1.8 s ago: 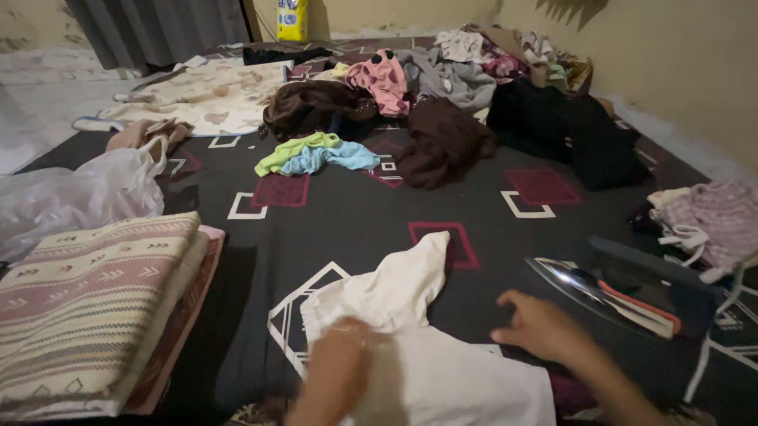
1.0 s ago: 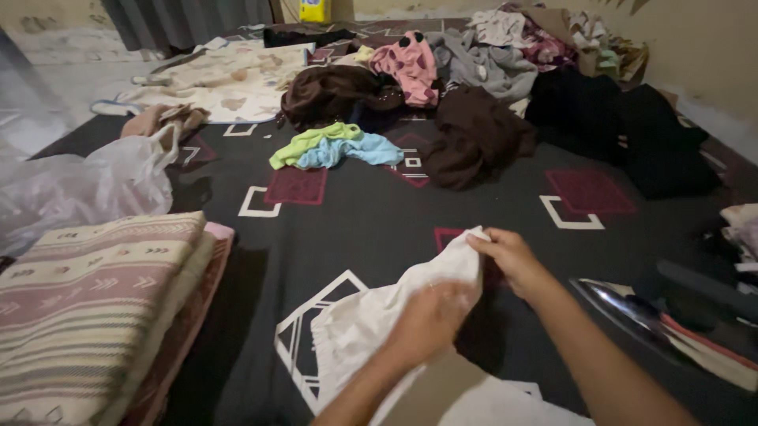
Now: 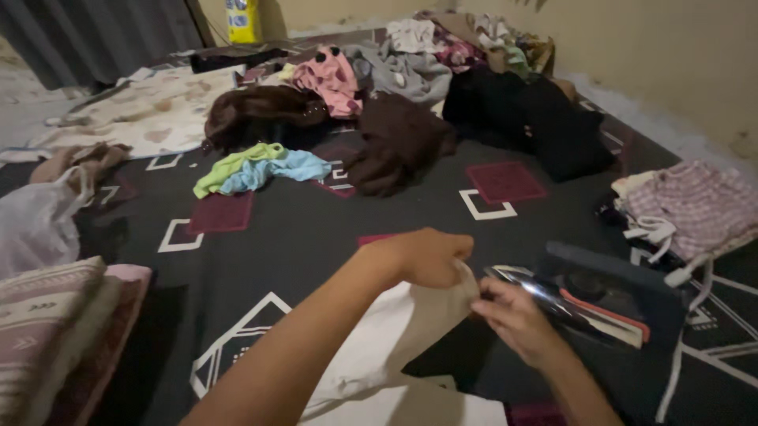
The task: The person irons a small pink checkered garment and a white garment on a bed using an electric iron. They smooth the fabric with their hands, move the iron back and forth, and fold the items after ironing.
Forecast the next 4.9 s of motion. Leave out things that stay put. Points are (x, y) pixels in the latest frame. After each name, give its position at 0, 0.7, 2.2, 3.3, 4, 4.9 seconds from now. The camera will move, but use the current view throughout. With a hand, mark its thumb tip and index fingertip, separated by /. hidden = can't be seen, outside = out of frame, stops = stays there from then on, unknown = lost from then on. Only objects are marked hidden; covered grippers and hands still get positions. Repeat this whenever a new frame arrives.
small white pants: (381, 373) (395, 372) (375, 367) (359, 355) stops
left hand: (454, 277)/(460, 265) (458, 268)/(465, 242) (282, 320)/(270, 316) (277, 317)/(261, 326) outside/(408, 390) (367, 391)/(371, 369)
right hand: (476, 303)/(467, 296) (476, 314)/(487, 273) (502, 288)/(505, 260) (473, 329)/(464, 282) (472, 343)/(469, 318) (479, 325)/(480, 314)

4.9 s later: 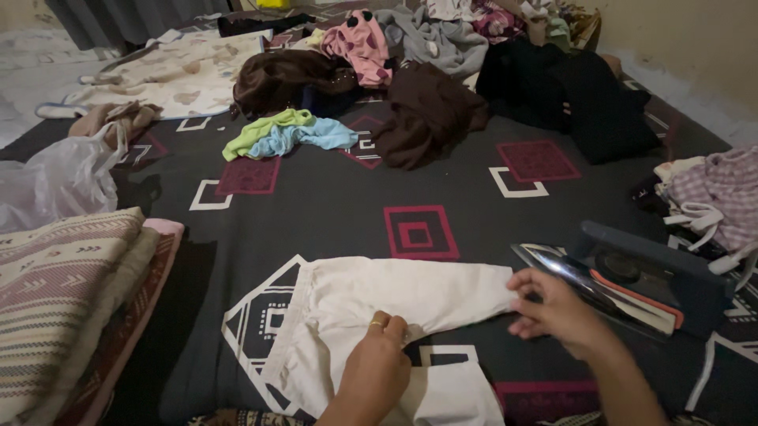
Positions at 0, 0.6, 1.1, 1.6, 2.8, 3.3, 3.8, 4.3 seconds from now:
left hand: (395, 355)/(400, 335) (407, 333)/(401, 329) (408, 331)/(398, 289) (453, 316)/(443, 280) (395, 296)/(405, 283) (322, 266)/(307, 264) (323, 248)/(298, 260) (315, 281)/(324, 271)
right hand: (509, 300)/(510, 289) (501, 305)/(500, 272) (505, 305)/(520, 280) (513, 287)/(520, 269) (465, 393)/(445, 380) (534, 279)/(521, 263) (510, 297)/(509, 264) (506, 301)/(510, 246)

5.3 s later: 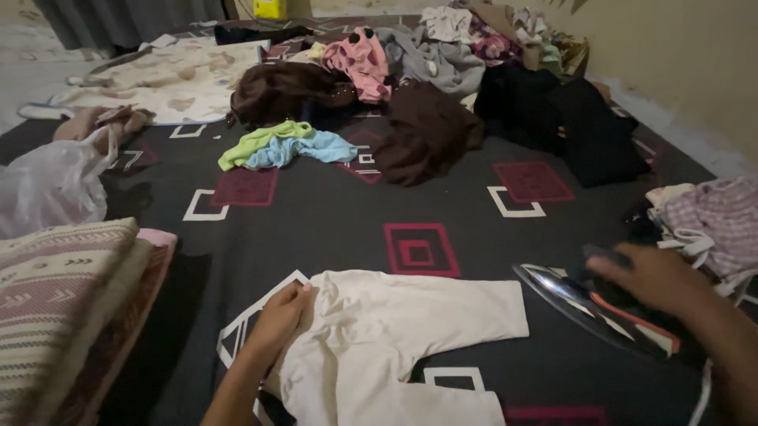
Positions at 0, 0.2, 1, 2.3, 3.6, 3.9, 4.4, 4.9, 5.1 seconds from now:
small white pants: (388, 341) (387, 340) (373, 351) (376, 357) (383, 358) (381, 359) (385, 344) (381, 352) (375, 356)
electric iron: (618, 304) (612, 297) (426, 294) (382, 306) (397, 313) (402, 305) (466, 294) (447, 331) (428, 337)
left hand: (308, 286)/(313, 305) (306, 296)/(315, 294) (323, 304)/(303, 300) (307, 303)/(299, 298) (299, 301)/(290, 291) (294, 299)/(287, 291) (305, 302)/(295, 291) stops
right hand: (586, 261)/(616, 255) (583, 266)/(612, 256) (385, 263)/(423, 250) (341, 275)/(384, 272) (355, 301)/(396, 278) (358, 276)/(402, 264) (434, 270)/(471, 267) (410, 324)/(438, 303) (398, 337)/(431, 311)

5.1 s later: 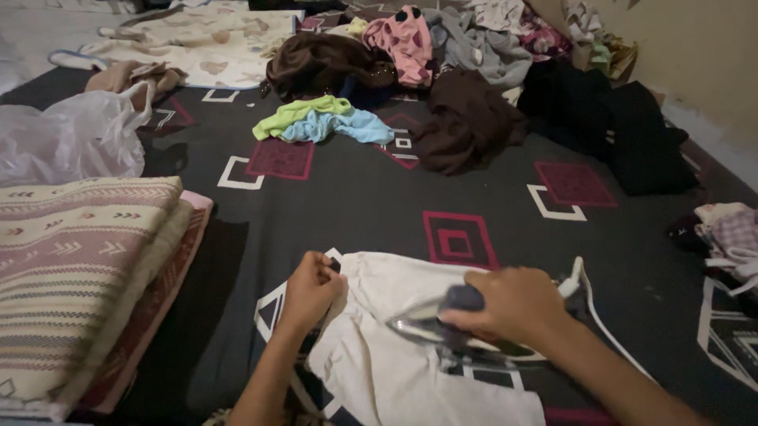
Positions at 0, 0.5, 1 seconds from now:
electric iron: (476, 325) (560, 317) (434, 292)
right hand: (448, 322)/(479, 300) (541, 305)/(554, 275) (397, 263)/(434, 250)

